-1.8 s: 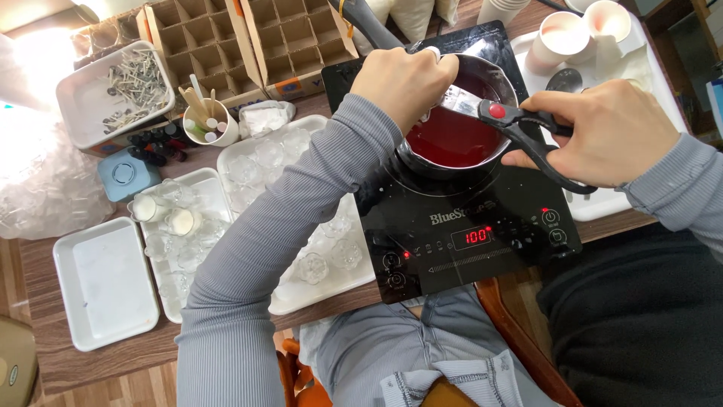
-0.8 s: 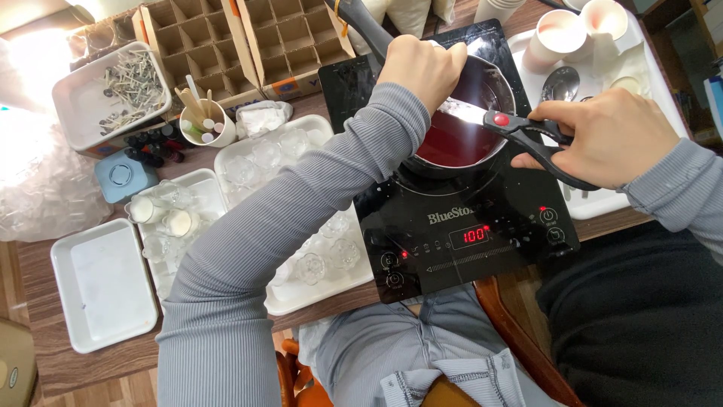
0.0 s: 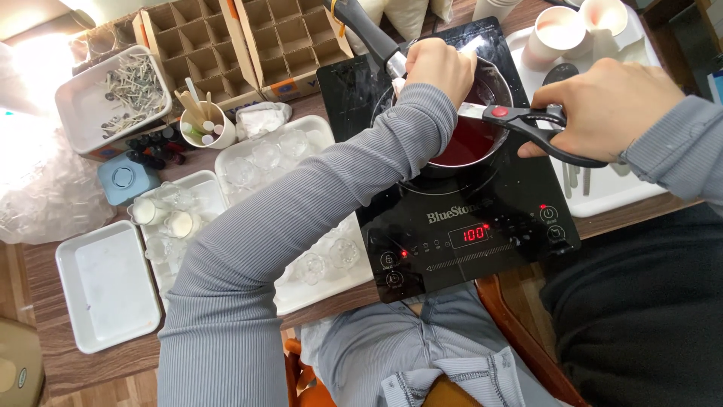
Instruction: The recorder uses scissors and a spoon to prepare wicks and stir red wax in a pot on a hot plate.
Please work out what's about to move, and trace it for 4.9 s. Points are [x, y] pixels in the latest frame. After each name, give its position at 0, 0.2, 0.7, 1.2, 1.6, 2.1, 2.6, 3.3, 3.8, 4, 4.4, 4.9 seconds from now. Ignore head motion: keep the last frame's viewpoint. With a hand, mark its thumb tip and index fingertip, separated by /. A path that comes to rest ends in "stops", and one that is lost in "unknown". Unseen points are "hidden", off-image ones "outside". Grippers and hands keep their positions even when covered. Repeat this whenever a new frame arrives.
black scissors with red pivot: [499, 112] [506, 109] [545, 105] [488, 113] [494, 110] [491, 113] [501, 128] [495, 134] [514, 117] [509, 128] [525, 115] [493, 109]
clear scalloped glass candle holder: hidden hidden [408, 85] [425, 91] [435, 95] [435, 95] [431, 90] [420, 85] [406, 79] [401, 88] [404, 91] [432, 82]
left hand: [425, 85]/[441, 58] [448, 58]/[452, 46] [411, 100]/[410, 50] [414, 70]/[429, 55] [426, 78]/[436, 59] [424, 74]/[434, 56] [421, 69]/[421, 60] [407, 64]/[409, 53] [394, 96]/[390, 37] [403, 106]/[388, 42] [388, 100]/[413, 62] [417, 77]/[441, 52]
right hand: [526, 159]/[552, 115] [534, 157]/[563, 109] [570, 163]/[586, 109] [513, 164]/[540, 117] [515, 163]/[550, 116] [514, 165]/[543, 122] [522, 171]/[557, 137] [526, 168]/[548, 136] [557, 128]/[573, 107] [549, 129]/[565, 107] [572, 137]/[577, 102] [552, 142]/[552, 116]

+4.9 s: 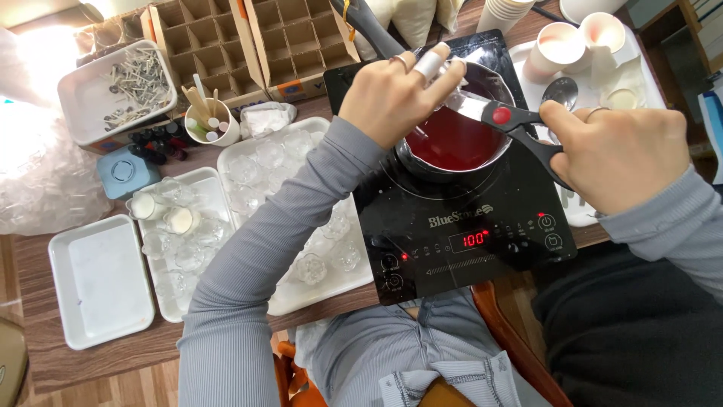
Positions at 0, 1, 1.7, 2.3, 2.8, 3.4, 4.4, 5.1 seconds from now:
black scissors with red pivot: [502, 115] [519, 137] [517, 136] [472, 160] [344, 230] [281, 238] [316, 176] [439, 134]
clear scalloped glass candle holder: [443, 86] [426, 80] [407, 92] [410, 110] [278, 219] [215, 232] hidden [201, 185]
left hand: [428, 80]/[453, 56] [413, 75]/[427, 43] [427, 125]/[402, 71] [408, 136]/[396, 84] [298, 234]/[261, 208] [243, 240]/[196, 219] [225, 197]/[188, 177] [450, 216]/[437, 179]
right hand: [558, 150]/[559, 124] [570, 165]/[565, 137] [523, 187]/[529, 167] [485, 212]/[475, 197] [376, 265]/[373, 256] [312, 269]/[316, 259] [338, 216]/[336, 208] [434, 183]/[447, 152]

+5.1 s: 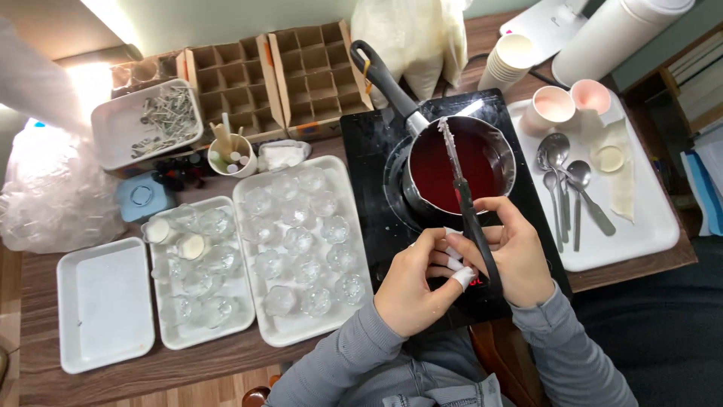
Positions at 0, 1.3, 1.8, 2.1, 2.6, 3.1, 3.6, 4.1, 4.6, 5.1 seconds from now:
black scissors with red pivot: [462, 192] [491, 186] [459, 193] [457, 188] [441, 169] [448, 180] [455, 191] [452, 194] [463, 193] [483, 188]
large metal soup spoon: [558, 166] [558, 166] [558, 166] [558, 166] [558, 166] [558, 166] [558, 166] [558, 166] [573, 175] [573, 175]
left hand: [469, 274]/[458, 236] [471, 266]/[456, 221] [464, 268]/[454, 216] [442, 251]/[437, 202] [404, 224]/[406, 169] [419, 236]/[409, 172] [428, 244]/[421, 182] [427, 246]/[418, 188] [439, 244]/[430, 185] [458, 243]/[446, 181]
right hand: [454, 238]/[468, 209] [448, 242]/[467, 214] [454, 255]/[465, 210] [461, 257]/[466, 222] [500, 252]/[506, 227] [480, 234]/[487, 210] [495, 229]/[507, 212] [560, 205]/[567, 205] [557, 199]/[566, 201] [565, 199]/[571, 205]

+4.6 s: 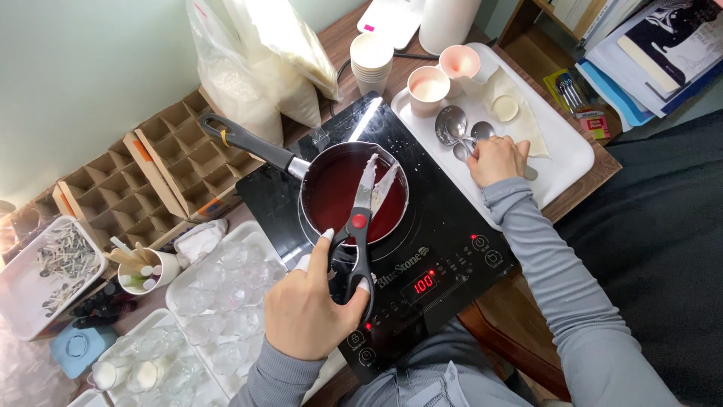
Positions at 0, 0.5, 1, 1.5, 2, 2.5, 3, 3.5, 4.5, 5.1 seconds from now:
black scissors with red pivot: [359, 222] [373, 208] [369, 212] [370, 213] [368, 214] [351, 214] [324, 223] [320, 228] stops
small metal spoon: hidden hidden hidden [482, 153] [478, 143] [466, 122] [382, 194] [381, 170] [381, 188] [387, 167]
large metal soup spoon: [463, 139] [463, 139] [465, 142] [463, 138] [448, 138] stops
left hand: [362, 280]/[326, 230] [378, 270]/[338, 219] [374, 271]/[336, 222] [374, 270]/[334, 223] [373, 275]/[332, 227] [356, 272]/[318, 226] [324, 282]/[291, 233] [320, 288]/[286, 240] stops
right hand: [468, 160]/[476, 158] [474, 157]/[481, 159] [477, 156]/[482, 155] [478, 154]/[478, 139] [478, 152]/[478, 138] [478, 149]/[475, 134] [413, 200]/[399, 186] [414, 175]/[401, 165] [412, 186]/[403, 176] [416, 173]/[408, 164]

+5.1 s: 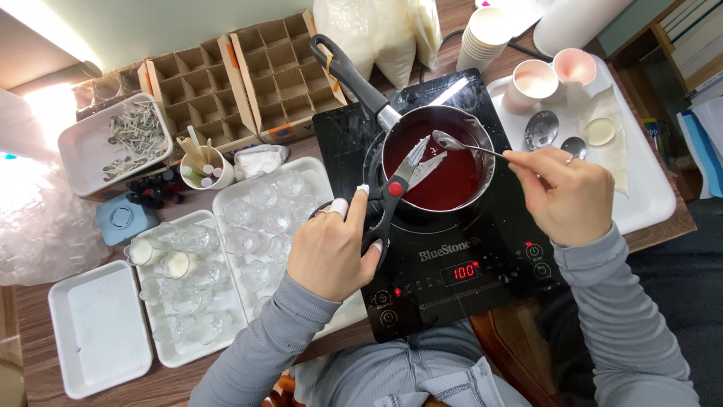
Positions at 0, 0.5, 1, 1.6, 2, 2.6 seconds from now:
black scissors with red pivot: [394, 189] [389, 184] [398, 189] [394, 201] [397, 206] [403, 205]
small metal spoon: [483, 150] [505, 150] [479, 164] [482, 165] [483, 164] [468, 167]
left hand: [376, 245]/[358, 189] [379, 252]/[372, 207] [360, 222]/[387, 222] [338, 218]/[397, 234] [339, 226]/[404, 239] [346, 224]/[413, 239]
right hand: [511, 166]/[509, 154] [533, 171]/[533, 156] [507, 180]/[508, 164] [512, 181]/[509, 168] [511, 182]/[509, 172] [503, 178]/[501, 164]

